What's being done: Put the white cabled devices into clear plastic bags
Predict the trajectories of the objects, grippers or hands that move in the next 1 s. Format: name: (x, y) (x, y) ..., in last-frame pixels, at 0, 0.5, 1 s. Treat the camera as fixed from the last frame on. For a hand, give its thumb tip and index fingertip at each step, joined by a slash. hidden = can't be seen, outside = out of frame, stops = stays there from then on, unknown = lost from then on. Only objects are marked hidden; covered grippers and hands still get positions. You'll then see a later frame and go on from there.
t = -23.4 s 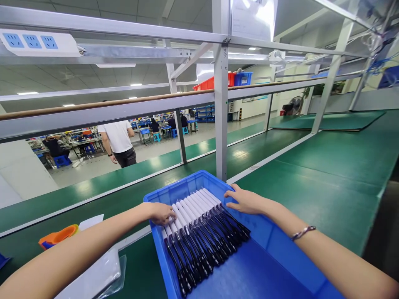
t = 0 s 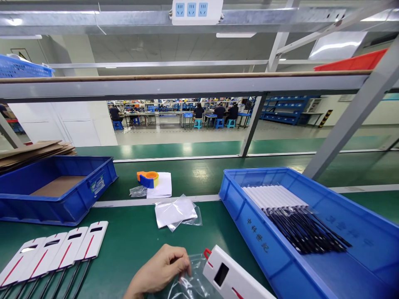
clear plastic bag: (190, 282) (197, 286) (204, 290)
left hand: (193, 257)/(189, 280) (199, 268)/(197, 292) (203, 274)/(201, 284)

